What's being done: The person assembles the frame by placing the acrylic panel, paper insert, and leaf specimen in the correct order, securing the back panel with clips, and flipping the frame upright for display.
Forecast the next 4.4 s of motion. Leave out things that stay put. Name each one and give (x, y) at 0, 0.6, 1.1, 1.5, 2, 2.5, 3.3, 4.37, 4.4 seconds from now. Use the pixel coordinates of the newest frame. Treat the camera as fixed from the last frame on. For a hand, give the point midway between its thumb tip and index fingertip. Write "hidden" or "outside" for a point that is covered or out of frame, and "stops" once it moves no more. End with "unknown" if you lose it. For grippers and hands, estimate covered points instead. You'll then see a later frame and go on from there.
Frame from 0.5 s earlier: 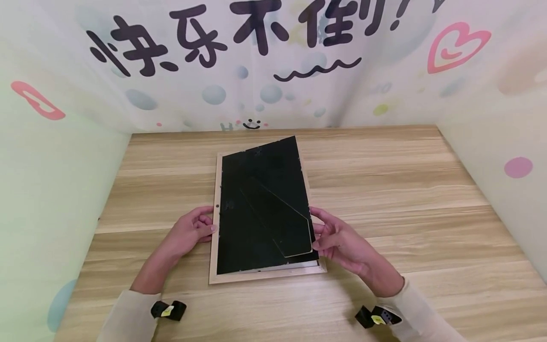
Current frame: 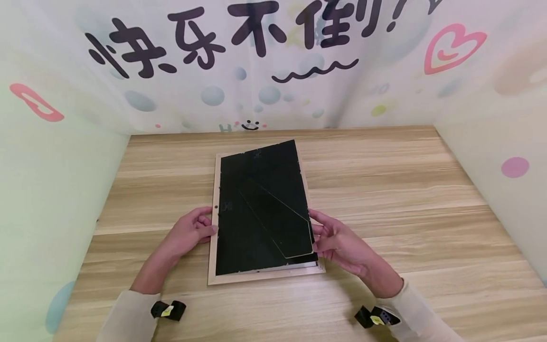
right hand: (307, 227) (305, 226) (310, 224) (316, 225) (316, 224) (313, 224) (316, 211) (305, 213) (305, 213)

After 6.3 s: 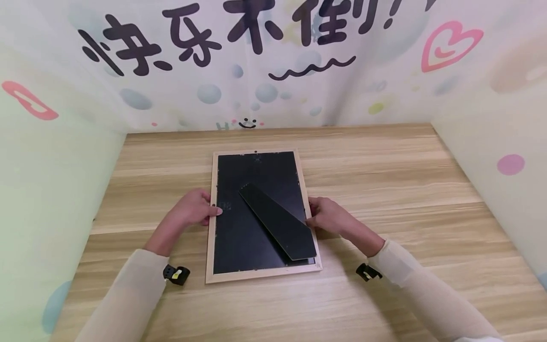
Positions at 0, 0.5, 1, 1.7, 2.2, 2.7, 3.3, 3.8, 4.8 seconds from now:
left hand: (216, 209) (217, 209) (216, 202) (237, 217) (257, 240) (257, 243) (257, 241) (258, 241) (244, 215)

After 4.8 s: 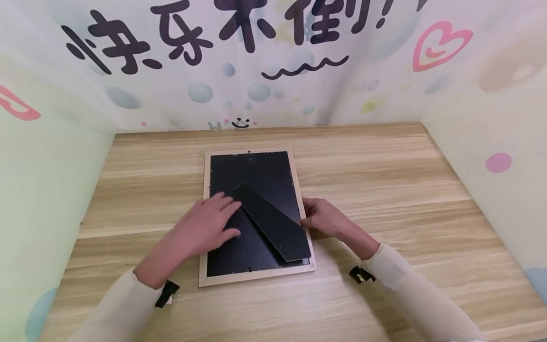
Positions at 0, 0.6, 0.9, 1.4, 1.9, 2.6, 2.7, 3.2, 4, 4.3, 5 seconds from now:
left hand: (238, 216) (197, 171) (195, 170) (199, 174) (203, 177) (205, 177) (205, 176) (206, 177) stops
right hand: (295, 215) (295, 214) (295, 214) (295, 214) (294, 215) (295, 217) (295, 217) (294, 217) (294, 214) (294, 211) (298, 203)

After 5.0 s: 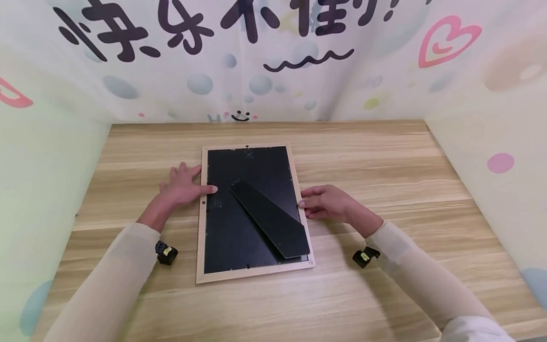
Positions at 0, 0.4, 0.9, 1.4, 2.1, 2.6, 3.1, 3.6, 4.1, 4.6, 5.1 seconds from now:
right hand: (298, 200) (298, 200) (295, 203) (295, 202) (293, 178) stops

